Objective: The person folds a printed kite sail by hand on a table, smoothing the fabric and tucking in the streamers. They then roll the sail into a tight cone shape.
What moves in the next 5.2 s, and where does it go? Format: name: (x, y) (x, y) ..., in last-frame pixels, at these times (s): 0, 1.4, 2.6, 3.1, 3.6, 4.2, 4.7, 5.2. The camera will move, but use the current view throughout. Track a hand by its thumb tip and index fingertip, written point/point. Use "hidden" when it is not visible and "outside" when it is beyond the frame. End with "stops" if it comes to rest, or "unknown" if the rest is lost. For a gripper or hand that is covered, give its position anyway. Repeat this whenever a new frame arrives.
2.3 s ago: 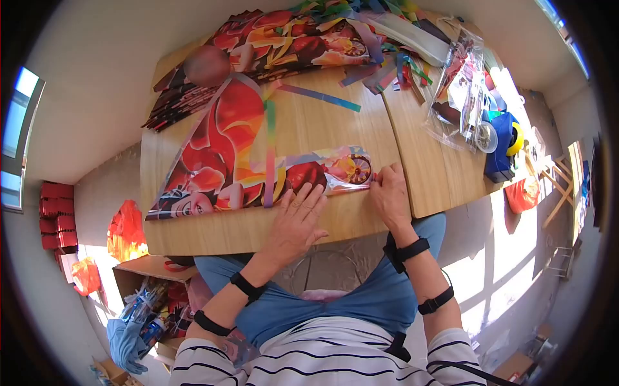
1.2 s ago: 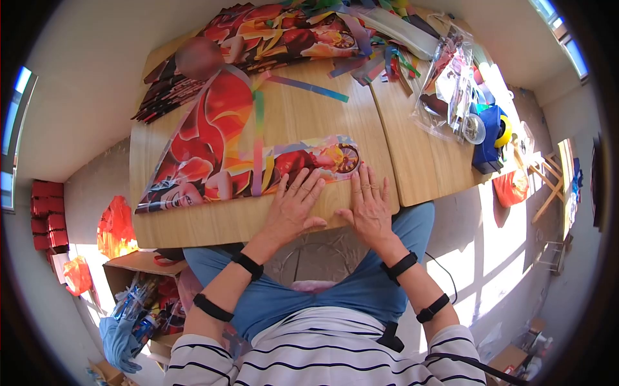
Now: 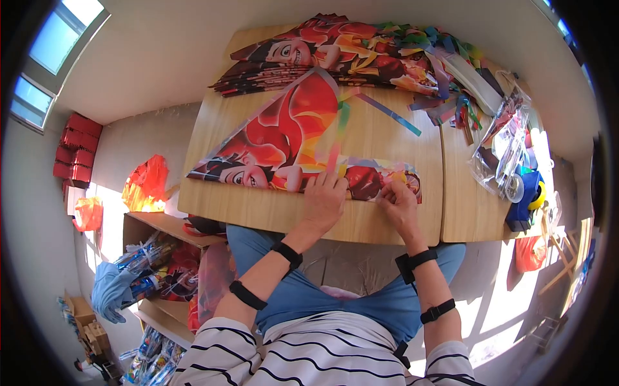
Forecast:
red printed kite sail with streamers: (288, 154) (284, 157) (294, 158) (301, 165) stops
left hand: (345, 189)/(340, 182) (307, 192)/(308, 191) (188, 174)/(185, 171) (189, 180)/(184, 175) (320, 243)/(323, 197) (317, 247)/(322, 198) unknown
right hand: (381, 198)/(384, 196) (381, 200)/(383, 195) (381, 202)/(384, 197) (385, 203)/(389, 198) (395, 204)/(395, 201) (335, 235)/(352, 198) (385, 224)/(418, 197) (385, 216)/(419, 188)

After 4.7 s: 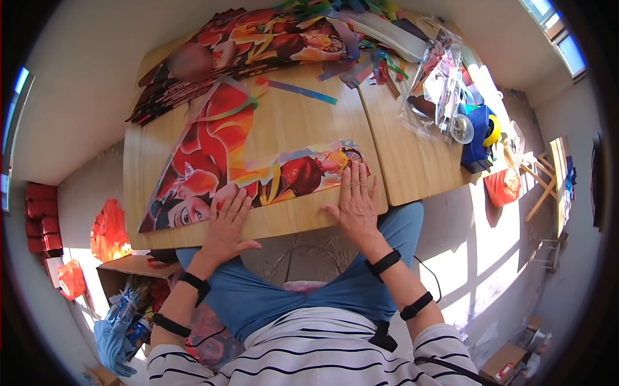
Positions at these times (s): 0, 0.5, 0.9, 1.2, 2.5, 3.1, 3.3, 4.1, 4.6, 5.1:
right hand: (321, 206)/(349, 168) (316, 198)/(343, 159) (262, 232)/(258, 189) stops

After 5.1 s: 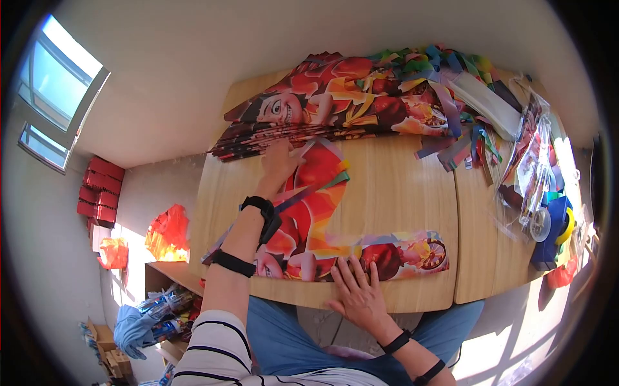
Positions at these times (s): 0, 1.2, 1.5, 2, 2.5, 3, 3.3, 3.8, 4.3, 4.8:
left hand: (301, 158)/(288, 152) (297, 161)/(291, 161) (289, 184)/(285, 176) (254, 210)/(250, 207) (251, 206)/(246, 202) (250, 211)/(244, 206) (245, 211)/(243, 206) (248, 221)/(245, 213) (243, 220)/(242, 219) (272, 192)/(267, 190)

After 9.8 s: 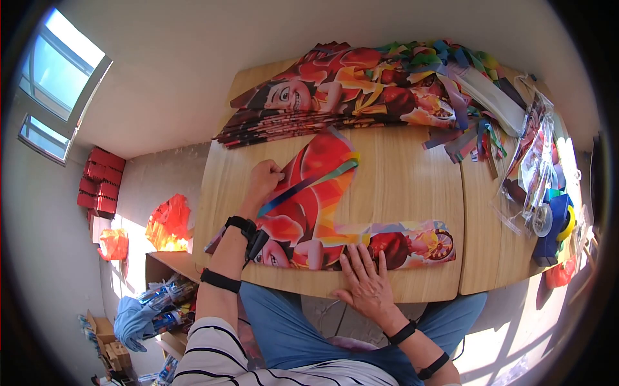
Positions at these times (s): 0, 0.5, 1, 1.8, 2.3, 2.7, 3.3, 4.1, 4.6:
left hand: (281, 176)/(278, 174) (283, 173)/(277, 175) (285, 172)/(279, 174) (286, 171)/(278, 174) (286, 170)/(278, 175) (286, 172)/(279, 175) (280, 168)/(274, 170) (305, 300)/(306, 256) (244, 271)/(227, 238)

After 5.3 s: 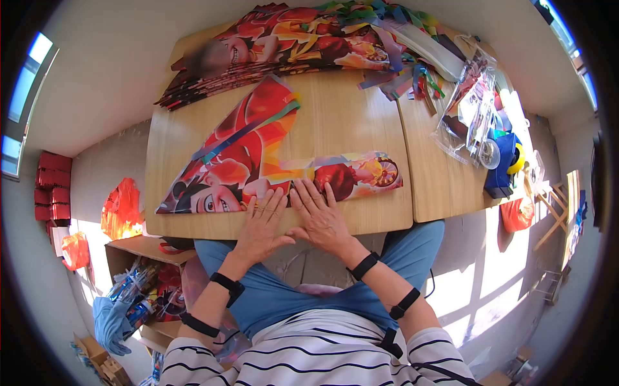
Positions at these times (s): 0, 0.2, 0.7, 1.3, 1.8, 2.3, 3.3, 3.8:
right hand: (288, 233)/(292, 191) (300, 229)/(312, 186) (344, 220)/(365, 179) (370, 205)/(402, 174) (283, 237)/(288, 195) stops

